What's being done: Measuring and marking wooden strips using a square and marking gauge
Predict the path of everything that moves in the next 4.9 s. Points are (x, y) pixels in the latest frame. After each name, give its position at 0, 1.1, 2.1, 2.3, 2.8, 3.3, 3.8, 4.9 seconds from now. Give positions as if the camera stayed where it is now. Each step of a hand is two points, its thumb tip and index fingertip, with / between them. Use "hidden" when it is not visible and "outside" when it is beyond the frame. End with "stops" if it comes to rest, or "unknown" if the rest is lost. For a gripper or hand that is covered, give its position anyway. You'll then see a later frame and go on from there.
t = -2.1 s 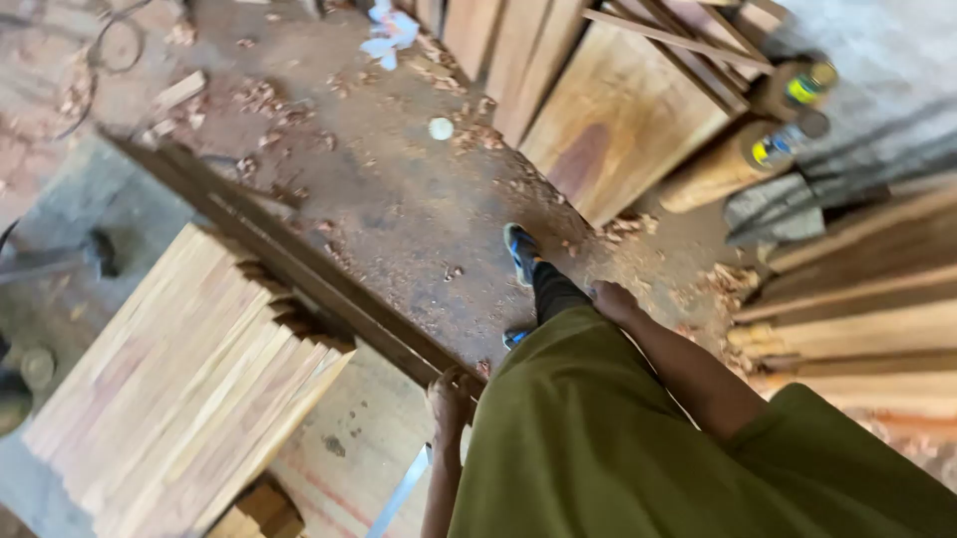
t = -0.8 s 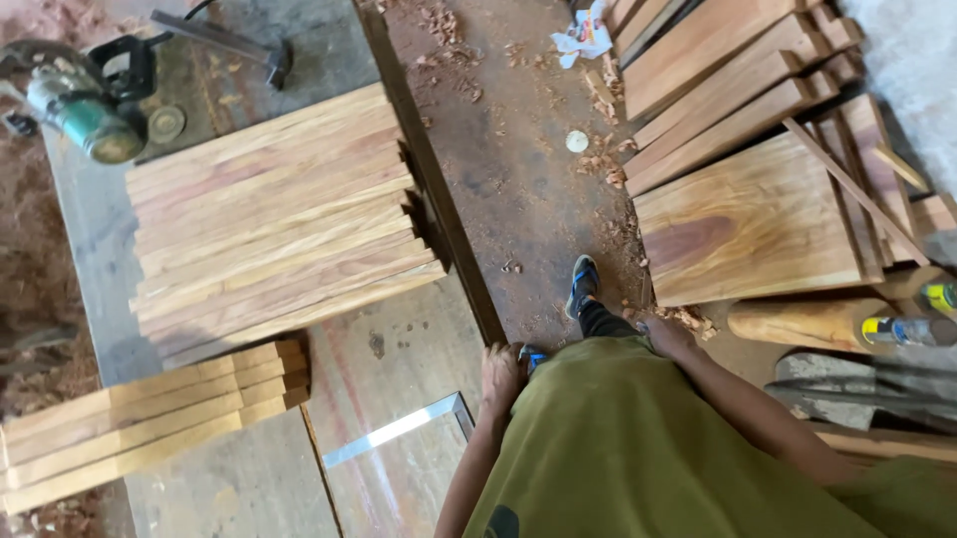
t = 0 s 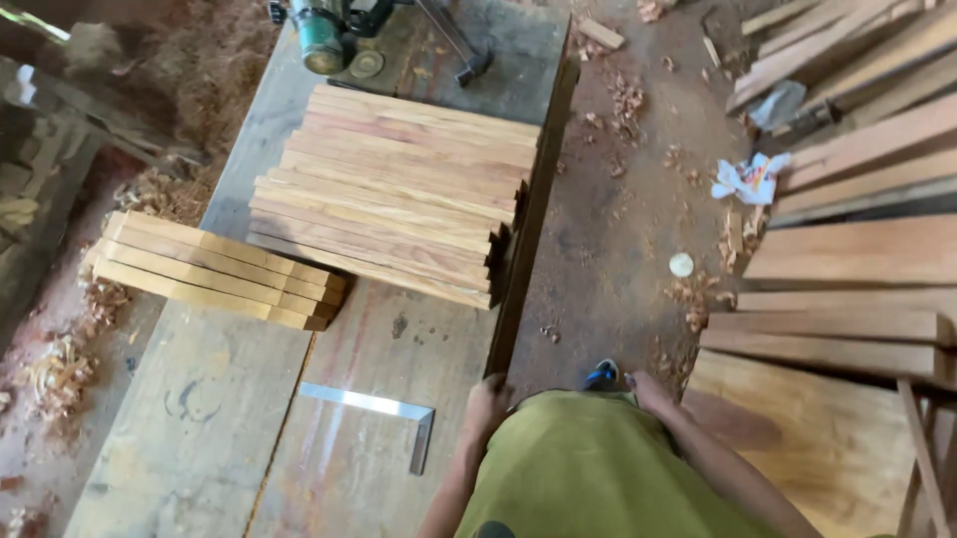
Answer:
steel try square with dark handle: (381, 405) (368, 388) (461, 1) outside (515, 36) (494, 42) (481, 48) (481, 47)
ballpoint pen: hidden (633, 276) (505, 29) (523, 6) (518, 49) (502, 60) stops
left hand: (516, 384)/(509, 377) (408, 391)/(408, 406) (440, 216)/(428, 231) (446, 255)/(425, 295) (468, 271)/(466, 307) (465, 265)/(470, 297) (465, 264)/(471, 296) (469, 268)/(475, 303)
right hand: (623, 377)/(628, 393) (636, 278)/(627, 283) (483, 29)/(480, 48) (509, 5)/(531, 13) (516, 57)/(534, 59) (502, 70)/(508, 65) (495, 76)/(497, 68) (494, 73)/(498, 68)

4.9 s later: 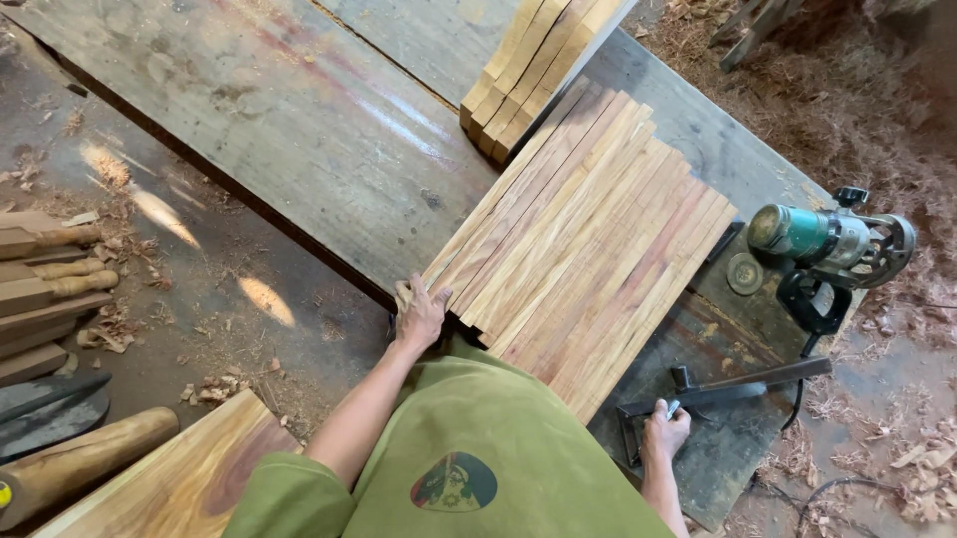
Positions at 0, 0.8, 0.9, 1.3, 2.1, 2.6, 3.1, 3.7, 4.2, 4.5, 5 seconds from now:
ballpoint pen: (671, 408) (656, 423) (632, 425) (602, 413) (610, 409) (611, 426) (474, 498) (462, 519) (615, 493) (639, 408) (662, 371)
left hand: (448, 286)/(417, 277) (451, 289)/(421, 278) (450, 291)/(420, 280) (456, 291)/(431, 277) (483, 292)/(455, 275) (474, 292)/(446, 264) (481, 296)/(465, 286) (475, 285)/(447, 264) (479, 291)/(467, 294) (575, 381)/(586, 332) (625, 398)/(631, 352)
right hand: (664, 398)/(669, 405) (650, 413)/(651, 421) (632, 415)/(622, 420) (578, 394)/(596, 391) (587, 387)/(597, 394) (592, 397)/(589, 426) (465, 504)/(466, 501) (463, 509)/(456, 499) (615, 488)/(607, 488) (623, 398)/(632, 394) (650, 363)/(648, 365)

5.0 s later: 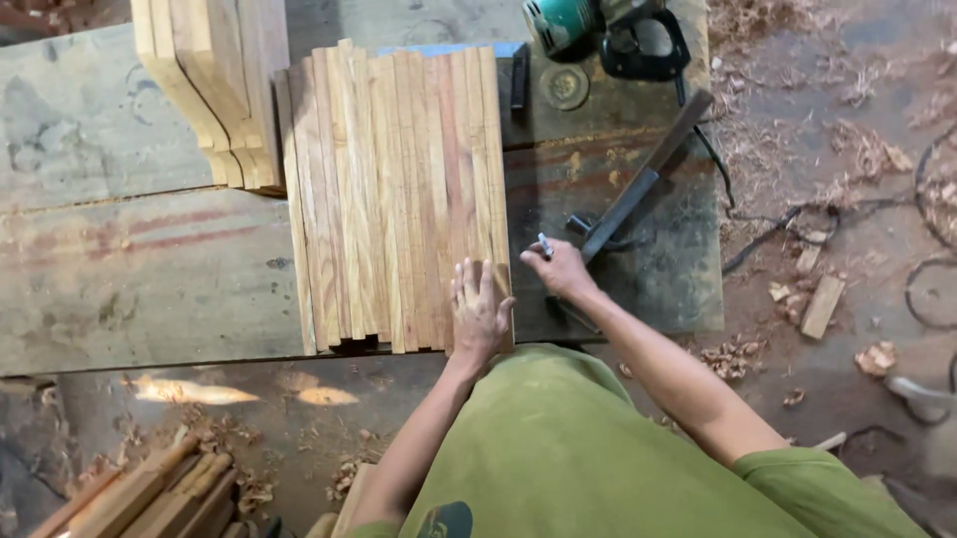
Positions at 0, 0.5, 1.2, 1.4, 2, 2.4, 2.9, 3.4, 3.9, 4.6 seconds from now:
steel try square with black handle: (478, 48) (478, 48) (470, 36) (465, 22) outside (527, 125) (267, 251) (258, 356) (265, 376) (146, 304)
ballpoint pen: (544, 245) (539, 108) (522, 64) (523, 46) (665, 68) (556, 240) (311, 337) (294, 429) (302, 451) (207, 400)
long wooden strip: (476, 194) (476, 194) (479, 200) (481, 197) (429, 189) (250, 257) (139, 325) (138, 311) (106, 311) (96, 260)
left hand: (516, 300)/(487, 261) (530, 215)/(488, 171) (505, 197)/(493, 153) (502, 198)/(495, 147) (439, 200)/(381, 149) (209, 252)/(129, 228) (65, 324)/(16, 307) (72, 333)/(46, 309) (41, 338)/(25, 305) (53, 262)/(30, 225)
right hand: (524, 250)/(532, 250) (529, 119)/(539, 117) (508, 84)/(519, 89) (504, 62)/(509, 66) (635, 69)/(635, 74) (550, 225)/(540, 225) (315, 299)/(323, 310) (297, 394)/(299, 396) (306, 428)/(305, 419) (210, 377)/(210, 369)

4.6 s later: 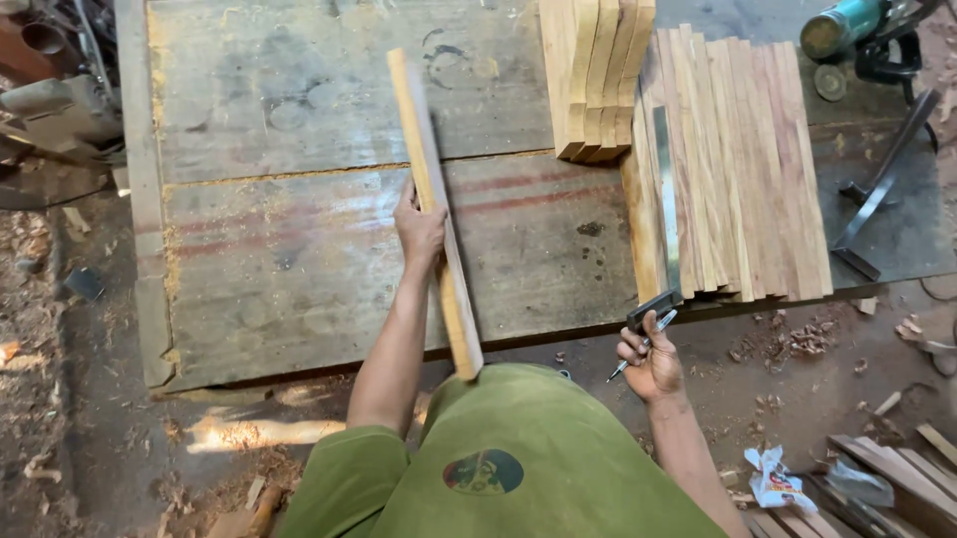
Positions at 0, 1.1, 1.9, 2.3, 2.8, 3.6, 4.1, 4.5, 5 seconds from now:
steel try square with black handle: (668, 224) (618, 224) (394, 303) (394, 380) (408, 379) (394, 345) (390, 340) stops
ballpoint pen: (643, 344) (609, 343) (505, 344) (492, 334) (556, 349) (546, 337) (567, 334) (497, 303) (490, 304)
long wooden strip: (435, 217) (425, 206) (425, 227) (442, 248) (447, 262) stops
left hand: (441, 208)/(414, 167) (444, 200)/(410, 175) (358, 278)/(374, 280) (415, 348)/(416, 345) (473, 338)/(463, 333) (460, 309)/(444, 314) (462, 308)/(447, 306) stops
right hand: (649, 317)/(641, 311) (613, 310)/(614, 312) (482, 366)/(492, 347) (478, 357)/(488, 319) (541, 347)/(528, 353) (531, 328)/(523, 336) (559, 319)/(547, 324) (490, 305)/(481, 291) (482, 303)/(473, 290)

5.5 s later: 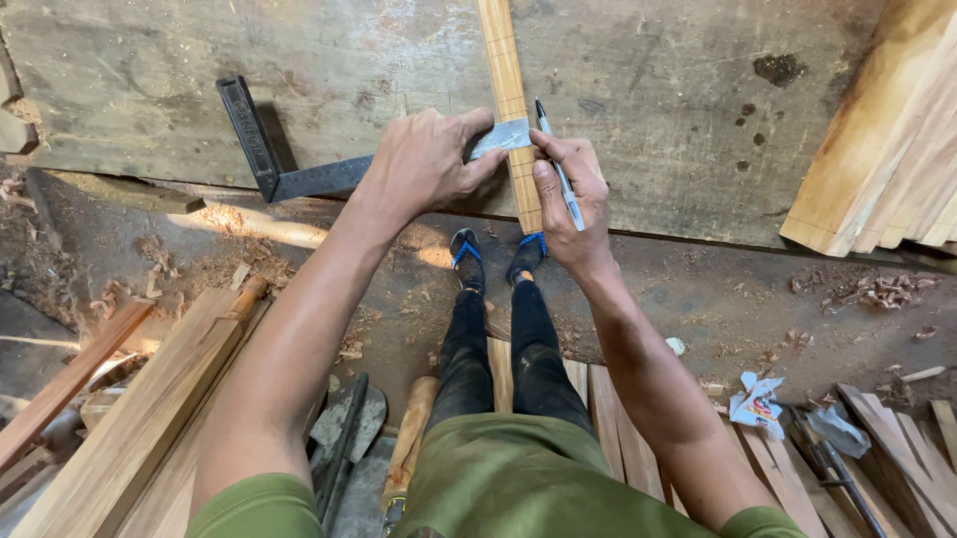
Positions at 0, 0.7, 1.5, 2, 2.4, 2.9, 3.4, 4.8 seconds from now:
steel try square with black handle: (356, 172) (354, 173) (353, 173) (351, 175) (350, 176) (350, 175) (350, 175) (328, 166)
ballpoint pen: (559, 164) (557, 161) (568, 222) (558, 223) (551, 221) (552, 219) (550, 218) (556, 204)
left hand: (501, 151)/(486, 138) (501, 153)/(488, 135) (498, 153)/(483, 138) (496, 150)/(482, 138) (496, 152)/(480, 139) (493, 150)/(477, 139) (499, 149)/(471, 139) (376, 54)/(348, 56)
right hand: (542, 161)/(534, 131) (539, 161)/(534, 126) (541, 177)/(556, 174) (534, 175)/(546, 193) (532, 173)/(541, 192) (532, 173)/(539, 190) (531, 172)/(547, 198) (529, 157)/(544, 188)

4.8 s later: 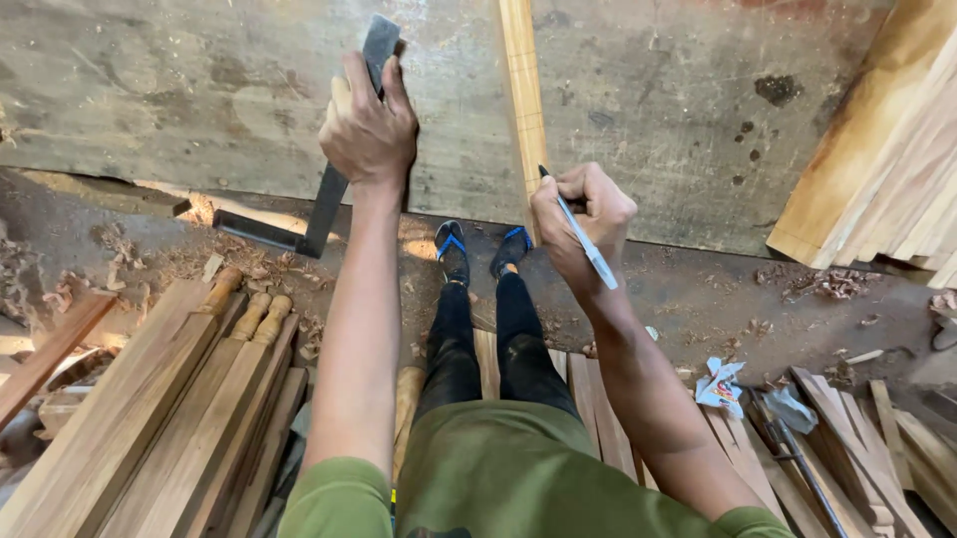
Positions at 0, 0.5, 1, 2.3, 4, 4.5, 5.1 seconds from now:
steel try square with black handle: (336, 176) (330, 147) (330, 140) (381, 68) outside outside outside
ballpoint pen: (577, 227) (584, 215) (582, 219) (752, 191) outside outside outside
left hand: (391, 64)/(358, 62) (388, 55)/(358, 60) (389, 50)/(361, 63) (384, 54)/(356, 69) outside outside outside
right hand: (551, 180)/(566, 211) (547, 170)/(567, 198) (546, 167)/(566, 195) (747, 221)/(738, 213) outside outside outside

